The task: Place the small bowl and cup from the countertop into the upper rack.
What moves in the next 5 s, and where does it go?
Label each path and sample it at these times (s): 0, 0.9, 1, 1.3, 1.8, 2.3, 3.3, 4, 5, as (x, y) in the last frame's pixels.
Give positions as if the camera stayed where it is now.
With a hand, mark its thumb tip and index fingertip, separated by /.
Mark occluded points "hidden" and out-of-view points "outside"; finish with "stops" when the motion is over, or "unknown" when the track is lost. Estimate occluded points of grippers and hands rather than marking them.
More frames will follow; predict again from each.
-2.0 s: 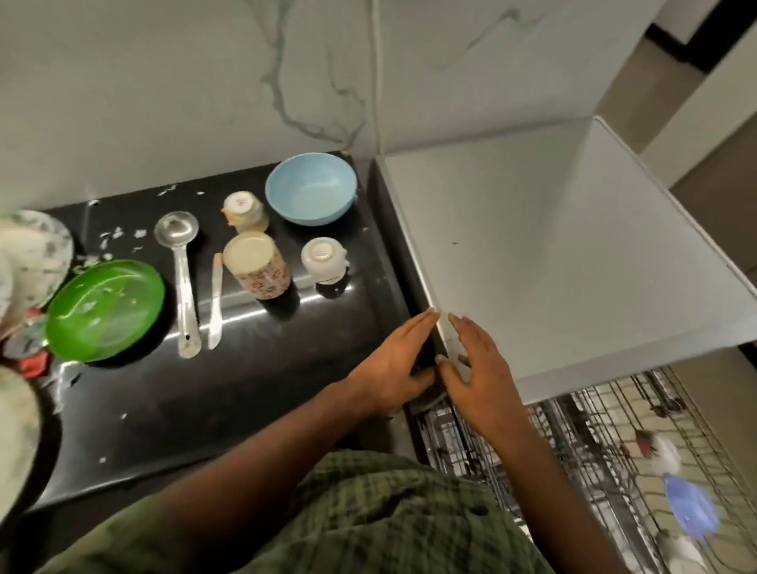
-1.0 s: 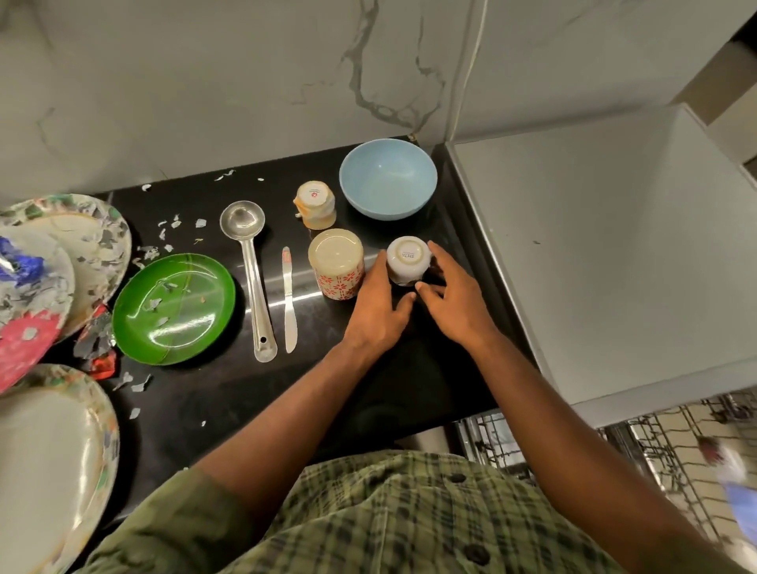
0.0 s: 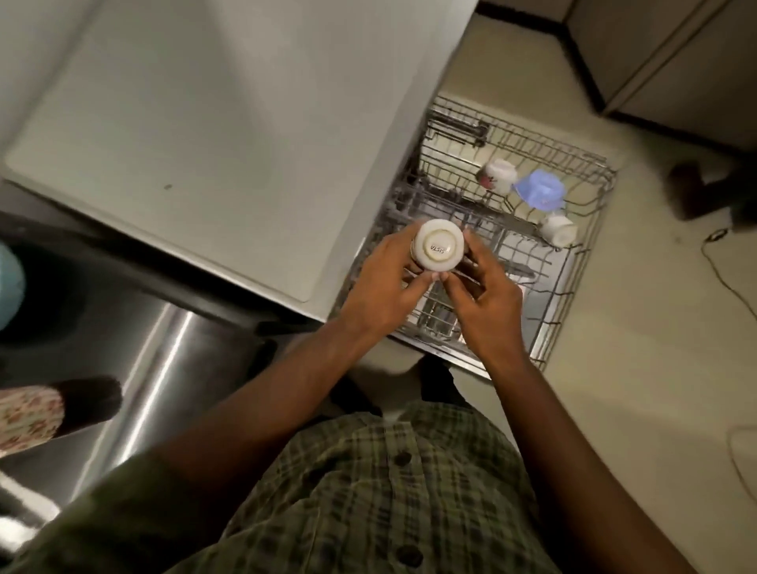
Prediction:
small white cup: (439, 245) (525, 287) stops
cream mug with red flowers: (26, 418) (26, 418) (26, 418) (26, 418) (26, 418) (26, 418) (26, 418) (2, 409) (115, 352)
left hand: (440, 273)/(431, 221) (524, 303)/(530, 268) (529, 306)/(532, 270) (531, 311)/(530, 275) (526, 314)/(520, 270) (457, 270)/(432, 209) (167, 411)/(86, 402) (5, 455)/outside (117, 392)/(45, 365)
right hand: (445, 273)/(467, 227) (534, 294)/(548, 277) (535, 294)/(550, 277) (531, 293)/(550, 282) (523, 292)/(539, 282) (468, 256)/(479, 220) (168, 407)/(112, 359) (16, 440)/outside (130, 382)/(93, 329)

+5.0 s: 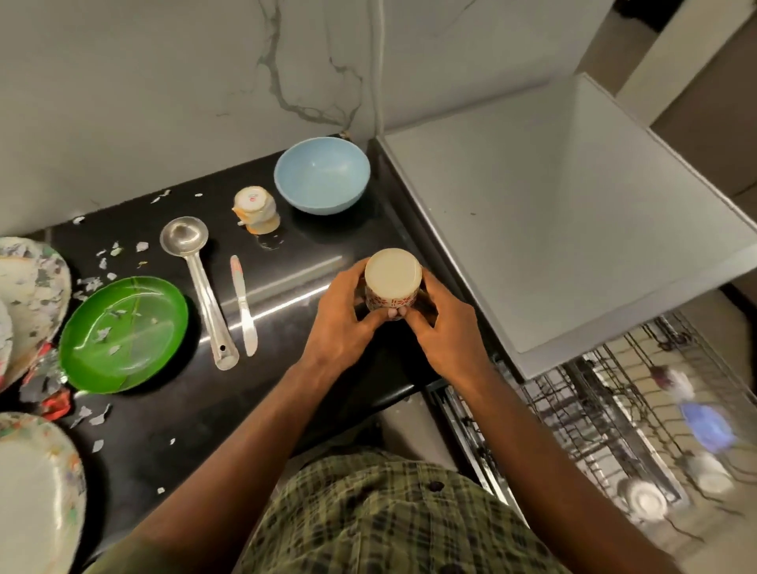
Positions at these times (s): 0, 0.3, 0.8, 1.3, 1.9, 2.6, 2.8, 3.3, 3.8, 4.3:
cream mug with red flowers: (393, 283) (463, 296) (544, 328) (625, 388) (628, 440) (607, 459) (602, 460) (603, 454) (618, 455) (618, 455)
left hand: (397, 309)/(376, 260) (471, 327)/(457, 272) (556, 358)/(552, 298) (655, 416)/(652, 357) (660, 458)/(666, 415) (638, 466)/(641, 434) (634, 467)/(634, 433) (631, 462)/(635, 420) (638, 429)/(654, 382) (575, 369)/(576, 314)
right hand: (403, 309)/(416, 263) (477, 328)/(497, 283) (561, 358)/(594, 320) (656, 417)/(692, 386) (671, 460)/(699, 441) (643, 470)/(663, 459) (639, 470)/(657, 460) (644, 466)/(667, 459) (639, 419)/(652, 388) (577, 361)/(577, 319)

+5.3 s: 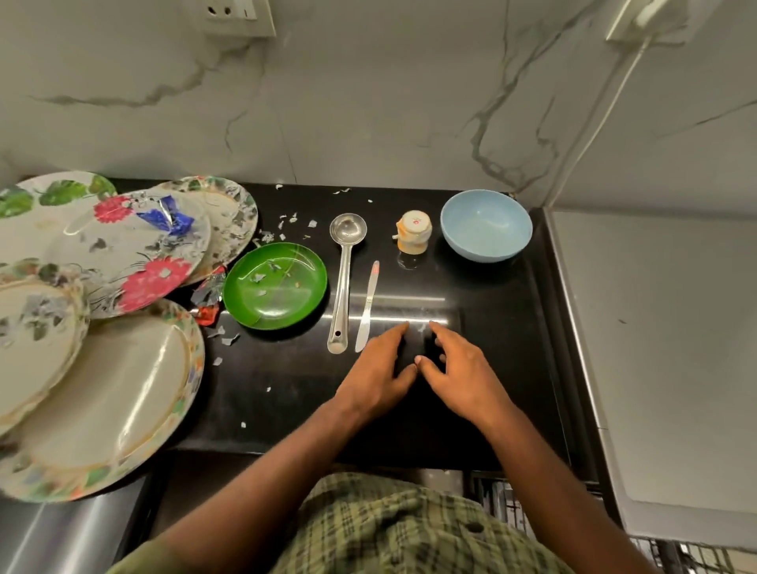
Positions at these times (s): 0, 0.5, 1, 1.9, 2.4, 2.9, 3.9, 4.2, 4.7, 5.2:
small white and orange teacup: (413, 232) (413, 232) (413, 232) (427, 281) (463, 350) (566, 436) outside outside outside outside
left hand: (417, 367)/(406, 325) (426, 325)/(389, 239) (423, 309)/(389, 226) (422, 318)/(410, 280) (438, 358)/(446, 338) (529, 435)/(544, 412) outside outside outside outside
right hand: (417, 357)/(429, 318) (402, 310)/(443, 251) (398, 297)/(435, 234) (419, 326)/(446, 279) (460, 376)/(483, 341) (559, 462)/(596, 426) outside outside outside outside

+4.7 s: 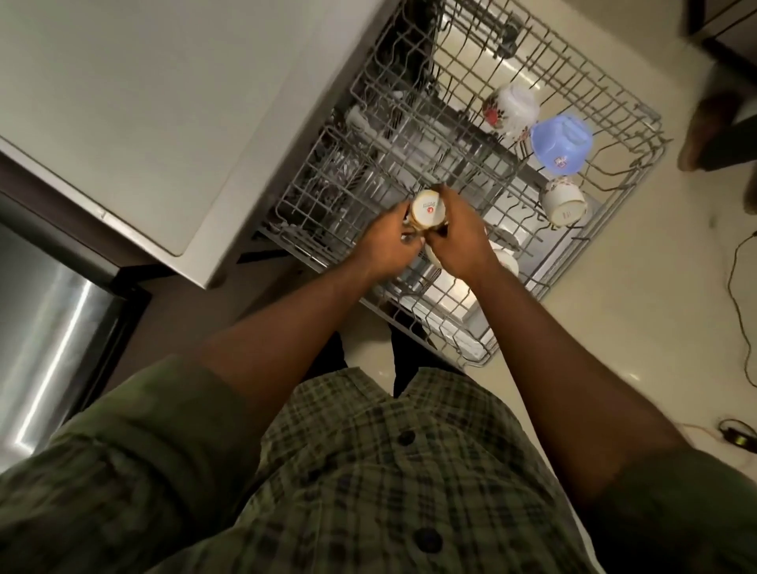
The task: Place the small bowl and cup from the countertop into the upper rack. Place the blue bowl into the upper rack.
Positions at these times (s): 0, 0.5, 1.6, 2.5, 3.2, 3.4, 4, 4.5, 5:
small white and orange teacup: (428, 209) (432, 193) (406, 208) (195, 361) stops
left hand: (420, 239)/(415, 200) (433, 223)/(424, 191) (410, 243)/(398, 191) (259, 302)/(229, 209) (11, 394)/outside outside outside outside outside
right hand: (428, 236)/(435, 191) (426, 218)/(438, 173) (413, 231)/(420, 181) (261, 280)/(219, 205) outside outside outside outside outside

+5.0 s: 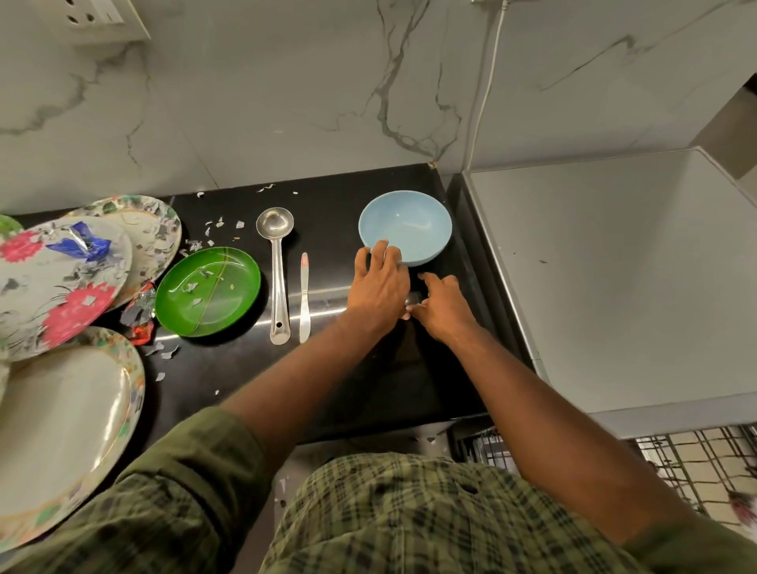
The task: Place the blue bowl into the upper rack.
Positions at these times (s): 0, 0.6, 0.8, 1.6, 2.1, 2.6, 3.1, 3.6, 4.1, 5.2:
light blue bowl: (405, 227) (400, 268) (405, 270) (516, 309) (584, 329) (749, 432) outside (710, 519) (696, 455) (687, 457)
left hand: (400, 307)/(395, 267) (420, 315)/(429, 288) (419, 311)/(431, 285) (503, 316)/(489, 284) (557, 340)/(544, 292) (711, 472)/(712, 382) (734, 568)/(742, 493) (701, 519)/(693, 474) (681, 456)/(663, 425) (684, 507)/(685, 457)
right hand: (410, 302)/(424, 271) (439, 345)/(442, 307) (440, 347)/(443, 310) (560, 322)/(514, 324) (634, 351)/(594, 350) outside outside (741, 549)/(723, 551) (727, 468)/(721, 482) (699, 507)/(719, 493)

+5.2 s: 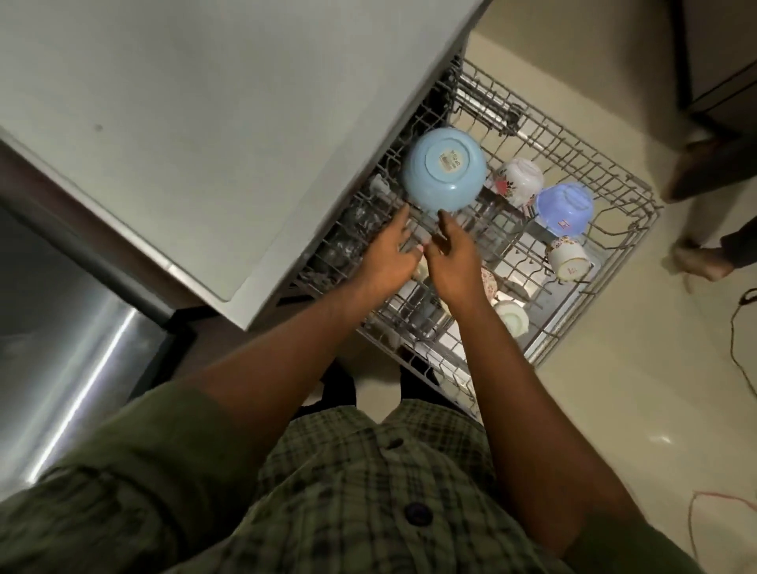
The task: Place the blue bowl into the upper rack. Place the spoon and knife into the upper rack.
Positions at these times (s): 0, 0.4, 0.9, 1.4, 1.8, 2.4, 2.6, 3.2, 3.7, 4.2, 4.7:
steel table knife: outside outside outside outside outside outside outside outside (3, 385) (50, 397) (71, 412)
left hand: (421, 249)/(406, 199) (352, 259)/(337, 204) (132, 346)/(84, 293) (59, 452)/outside outside outside outside (9, 427)/outside (9, 399)/(12, 408) (49, 392)/(52, 397) (79, 435)/(65, 437)
right hand: (427, 241)/(443, 208) (356, 242)/(352, 189) (165, 319)/(130, 267) (61, 433)/(18, 392) (45, 447)/outside (50, 447)/outside (49, 446)/outside (62, 424)/outside (62, 422)/outside (59, 396)/(28, 379) (76, 372)/(67, 372)

